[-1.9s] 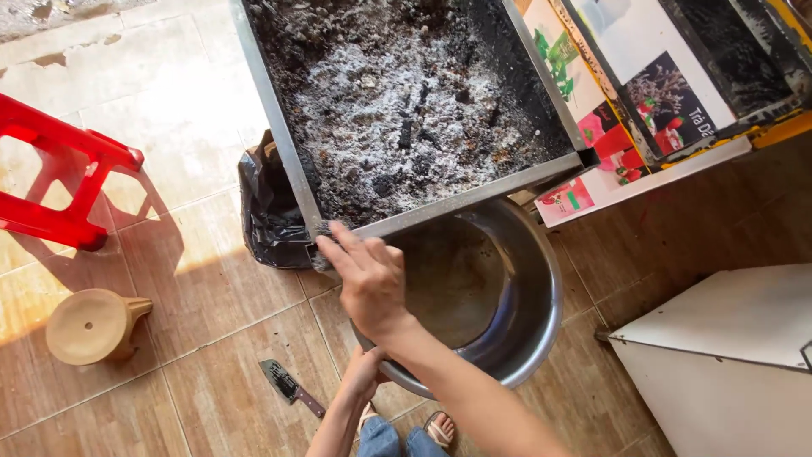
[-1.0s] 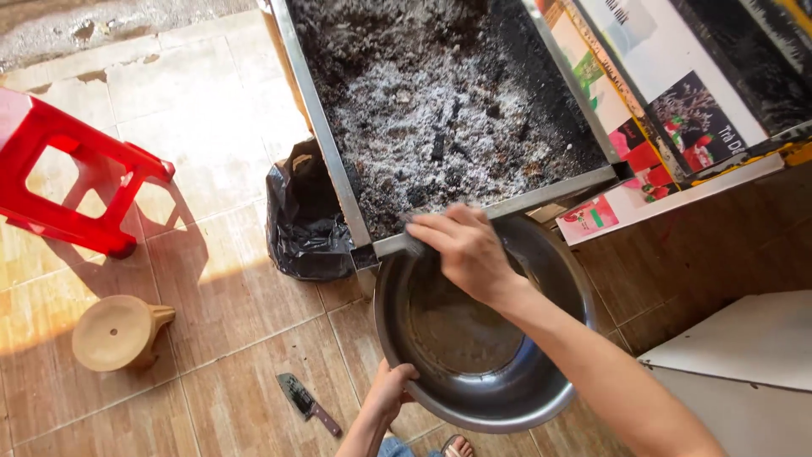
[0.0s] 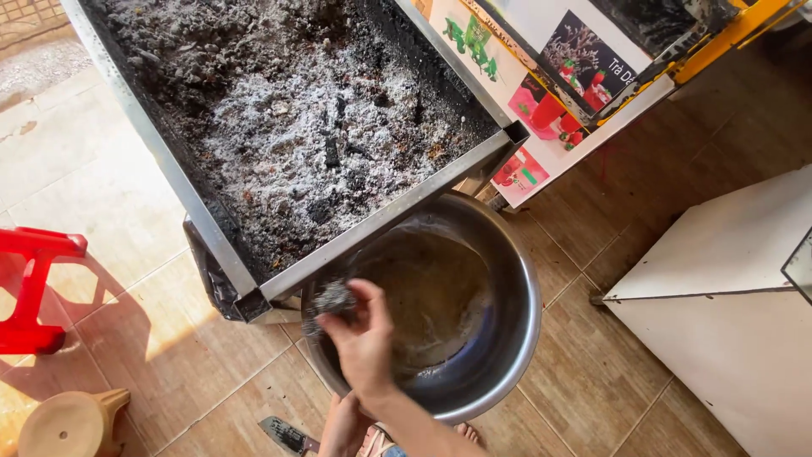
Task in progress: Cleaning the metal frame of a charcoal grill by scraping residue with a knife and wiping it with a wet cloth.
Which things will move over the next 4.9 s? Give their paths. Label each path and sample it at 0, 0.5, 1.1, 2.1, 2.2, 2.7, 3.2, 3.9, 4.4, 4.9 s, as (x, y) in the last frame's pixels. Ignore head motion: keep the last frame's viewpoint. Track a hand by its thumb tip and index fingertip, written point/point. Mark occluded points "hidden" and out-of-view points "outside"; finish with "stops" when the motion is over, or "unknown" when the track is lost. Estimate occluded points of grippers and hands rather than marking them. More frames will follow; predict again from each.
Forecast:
gray steel wool scrubber: (332, 302) (430, 223) (390, 243) (374, 250) (419, 223) (397, 236) (467, 185) (491, 171) (302, 288) (375, 263)
left hand: (369, 393)/(367, 377) (365, 381)/(362, 370) (361, 367)/(360, 358) (360, 366)/(358, 356) (362, 365)/(359, 353) (362, 367)/(356, 357) (360, 364)/(357, 352) (364, 362)/(363, 349) (366, 363)/(363, 354) (361, 386)/(359, 374)
right hand: (318, 318)/(346, 287) (418, 225)/(433, 227) (372, 258)/(386, 245) (372, 247)/(392, 231) (411, 219)/(417, 209) (393, 233)/(405, 233) (456, 196)/(473, 185) (481, 182)/(493, 176) (305, 298)/(309, 287) (376, 267)/(378, 254)

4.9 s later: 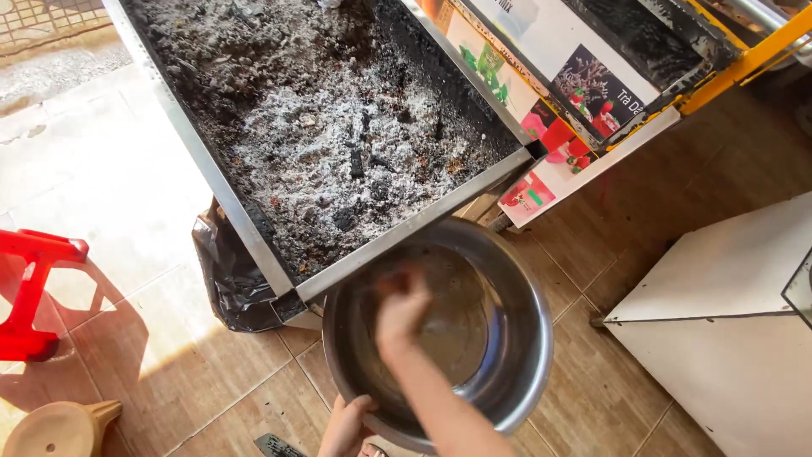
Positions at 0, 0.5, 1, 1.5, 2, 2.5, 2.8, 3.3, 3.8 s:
gray steel wool scrubber: (392, 279) (432, 290) (472, 210) (471, 222) (456, 236) (409, 265) (432, 253) (474, 216) (442, 241)
left hand: (373, 405)/(370, 393) (383, 409)/(377, 395) (387, 397)/(377, 386) (376, 391)/(367, 381) (375, 386)/(369, 379) (379, 385)/(374, 377) (377, 385)/(371, 377) (375, 390)/(371, 381) (376, 412)/(375, 404)
right hand: (393, 283)/(396, 270) (430, 298)/(427, 278) (466, 209)/(483, 200) (464, 219)/(476, 212) (455, 252)/(461, 228) (392, 266)/(402, 264) (417, 248)/(431, 250) (471, 210)/(478, 208) (442, 248)/(452, 227)

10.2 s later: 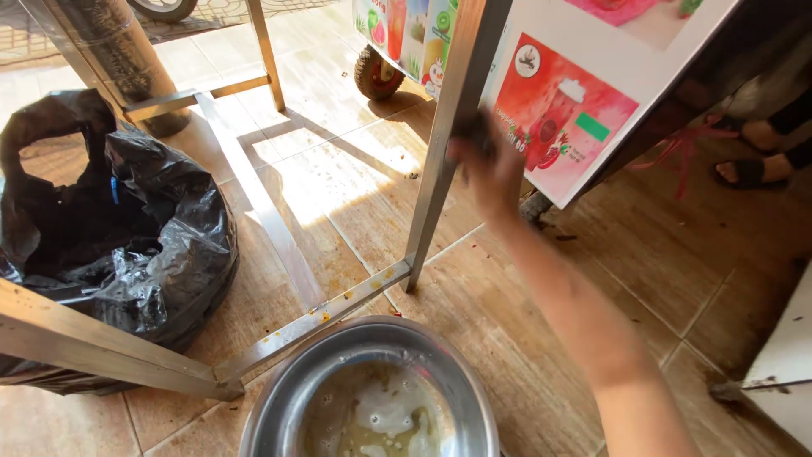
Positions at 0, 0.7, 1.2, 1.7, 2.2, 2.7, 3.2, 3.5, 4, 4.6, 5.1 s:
gray steel wool scrubber: (473, 135) (449, 149) (460, 147) (402, 272) (390, 280) (374, 278) (370, 284) (275, 340) (276, 346) (250, 369) (289, 364)
right hand: (456, 135)/(462, 136) (407, 140)/(491, 95) (422, 125)/(493, 115) (392, 275)/(397, 267) (386, 281)/(384, 278) (374, 281)/(368, 283) (370, 286)/(367, 285) (294, 347)/(277, 341) (284, 346)/(274, 347) (260, 367)/(243, 368) (284, 371)/(277, 373)

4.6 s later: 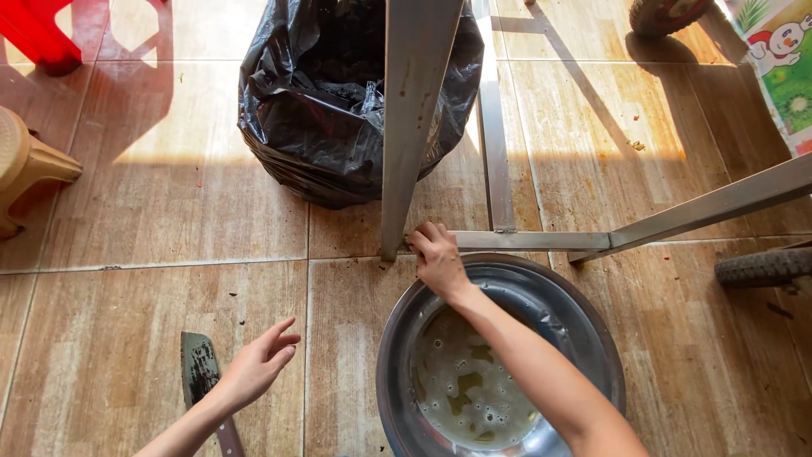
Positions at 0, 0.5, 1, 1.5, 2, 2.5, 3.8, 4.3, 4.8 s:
gray steel wool scrubber: (416, 242) (458, 261) (475, 346) (499, 335) (498, 190) (490, 171) hidden (393, 244) hidden
left hand: (290, 348)/(292, 315) (284, 352)/(287, 318) (286, 364)/(291, 330) (281, 358)/(289, 328) (268, 347)/(272, 323) (290, 335)/(293, 309) (324, 418)/(328, 412) (302, 414)/(306, 403) (347, 392)/(352, 378)
right hand: (424, 246)/(412, 238) (450, 264)/(445, 262) (478, 355)/(468, 331) (521, 343)/(489, 323) (486, 201)/(476, 183) (503, 194)/(477, 165) (344, 204)/(364, 129) (382, 265)/(384, 258) (380, 127)/(400, 97)

